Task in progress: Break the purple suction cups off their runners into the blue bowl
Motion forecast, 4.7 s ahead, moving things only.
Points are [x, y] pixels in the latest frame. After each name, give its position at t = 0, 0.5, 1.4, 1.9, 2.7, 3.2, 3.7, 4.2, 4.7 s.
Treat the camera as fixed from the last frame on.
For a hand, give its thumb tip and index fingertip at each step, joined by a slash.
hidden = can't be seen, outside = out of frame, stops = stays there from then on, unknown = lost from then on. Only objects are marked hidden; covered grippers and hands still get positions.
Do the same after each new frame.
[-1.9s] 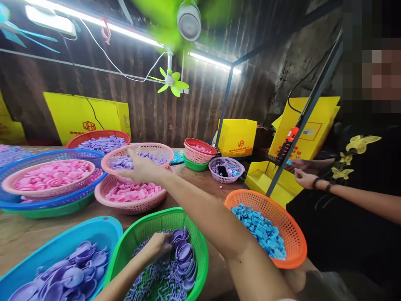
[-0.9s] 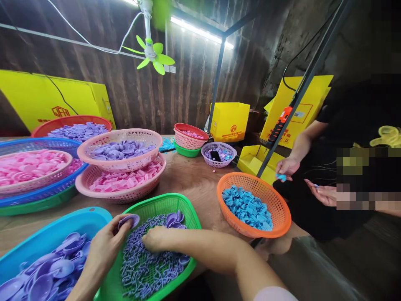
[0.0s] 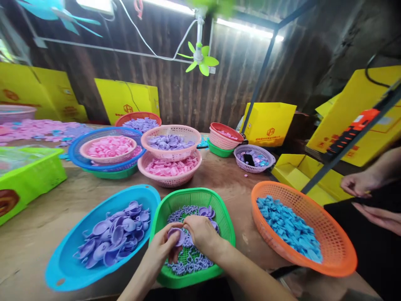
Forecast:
purple suction cup: [177, 237] [179, 241] [172, 238] [174, 243] [170, 243] [172, 248] hidden hidden hidden
left hand: [181, 230]/[185, 226] [181, 234]/[185, 236] [177, 234]/[181, 241] [174, 239]/[178, 249] [172, 241]/[176, 255] [170, 245]/[175, 248] [146, 232]/[146, 230] [170, 231]/[173, 220] [176, 234]/[179, 227]
right hand: [187, 225]/[185, 228] [187, 231]/[183, 238] [179, 234]/[173, 240] [178, 237]/[174, 244] [175, 239]/[175, 247] [174, 244]/[173, 254] [178, 229]/[174, 229] [199, 229]/[196, 232] [182, 228]/[185, 232]

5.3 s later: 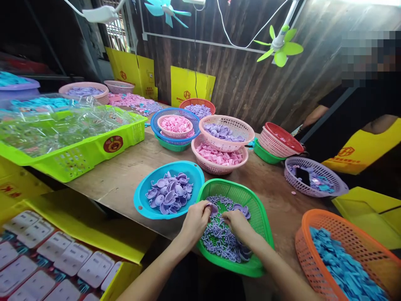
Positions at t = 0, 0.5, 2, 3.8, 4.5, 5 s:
purple suction cup: [212, 209] [224, 223] [223, 217] hidden hidden hidden
left hand: [211, 207]/[217, 212] [226, 220]/[231, 217] [221, 217]/[226, 213] [242, 208]/[245, 207] [233, 223]/[238, 218] [226, 215]/[226, 217]
right hand: [226, 220]/[223, 224] [232, 214]/[225, 208] [229, 220]/[223, 218] [227, 231]/[220, 229] [245, 209]/[242, 217] [236, 215]/[234, 219]

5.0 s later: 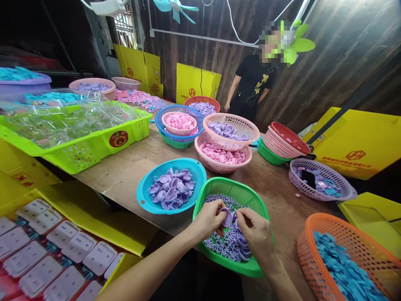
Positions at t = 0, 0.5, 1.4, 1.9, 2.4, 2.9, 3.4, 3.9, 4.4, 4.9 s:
purple suction cup: hidden hidden hidden hidden hidden [237, 195] [218, 208] [224, 206] [226, 209] [227, 214]
small purple plastic hook: hidden hidden hidden hidden hidden hidden [234, 216] [235, 213] [231, 210] [227, 210]
left hand: [228, 213]/[228, 215] [225, 212]/[230, 216] [221, 214]/[226, 211] [207, 185]/[212, 176] [248, 206]/[250, 208] [237, 195]/[240, 194] [223, 206]/[225, 205] [223, 207]/[230, 208] [223, 207]/[226, 213] [225, 211]/[225, 218]
right hand: [238, 213]/[235, 217] [232, 215]/[229, 219] [227, 212]/[224, 220] [225, 224]/[219, 224] [238, 233]/[230, 234] [243, 217]/[240, 217] [239, 212]/[236, 210] [237, 211]/[234, 215] [236, 209]/[233, 208] [232, 212]/[230, 213]

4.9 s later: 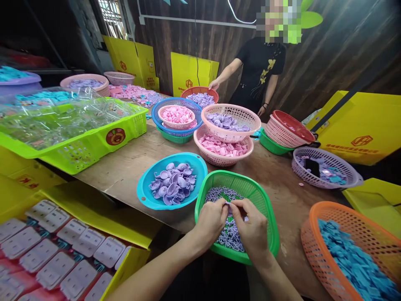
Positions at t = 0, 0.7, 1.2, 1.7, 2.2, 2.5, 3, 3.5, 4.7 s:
purple suction cup: [228, 207] [197, 180] hidden hidden hidden hidden hidden hidden hidden
purple suction cup: hidden hidden hidden hidden [219, 200] [219, 207] [219, 208] [223, 206] hidden
left hand: [226, 205]/[226, 212] [195, 184]/[195, 184] [242, 197]/[243, 197] [246, 193]/[250, 191] [219, 199]/[221, 198] [220, 205]/[219, 204] [223, 203]/[224, 205] [223, 203]/[227, 207] [241, 207]/[243, 207]
right hand: [233, 206]/[232, 207] [229, 200]/[224, 199] [228, 223]/[224, 225] [232, 225]/[229, 229] [233, 211]/[231, 209] [240, 206]/[235, 204] [233, 206]/[229, 204] [229, 204]/[225, 209] [227, 224]/[226, 228]

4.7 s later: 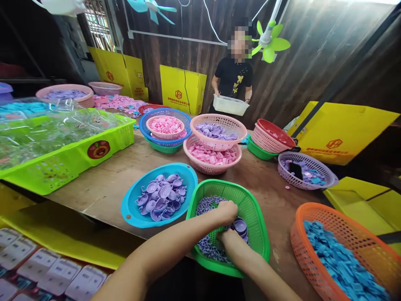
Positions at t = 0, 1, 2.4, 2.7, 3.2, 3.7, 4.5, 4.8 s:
purple suction cup: hidden [213, 218] [215, 228] [213, 227] [212, 225] [206, 215] hidden hidden
purple suction cup: hidden hidden hidden hidden hidden hidden [209, 204] [199, 205]
left hand: [233, 217]/[235, 216] [216, 215]/[219, 215] [212, 220]/[218, 225] [212, 220]/[218, 224] [209, 220]/[213, 224] [200, 213]/[202, 217] [210, 206]/[213, 205] [197, 203]/[203, 200]
right hand: [219, 236]/[219, 241] [234, 217]/[227, 214] [218, 221]/[215, 224] [217, 221]/[215, 224] [216, 222]/[213, 224] [214, 215]/[211, 221] [212, 205]/[210, 209] [205, 216]/[198, 214]

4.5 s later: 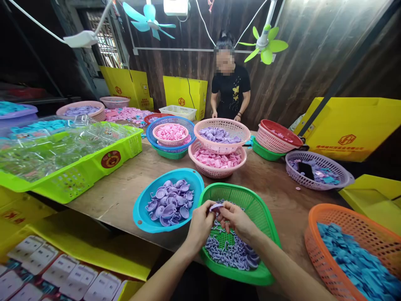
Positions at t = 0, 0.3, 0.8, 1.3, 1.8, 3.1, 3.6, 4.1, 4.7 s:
purple suction cup: [216, 207] [207, 208] [212, 217] [215, 223] [220, 226] [217, 223] hidden hidden hidden
left hand: [217, 209]/[220, 208] [205, 207]/[210, 204] [212, 211]/[215, 210] [219, 216]/[221, 226] [220, 217]/[221, 227] [216, 222]/[219, 225] [179, 195]/[178, 183] [245, 223]/[248, 216] [246, 228]/[251, 222]
right hand: [219, 208]/[217, 212] [213, 220]/[206, 218] [220, 209]/[219, 215] [222, 217]/[215, 212] [226, 219]/[219, 215] [220, 219]/[218, 226] [218, 227]/[211, 226] [225, 235]/[219, 233] [224, 239]/[222, 240]

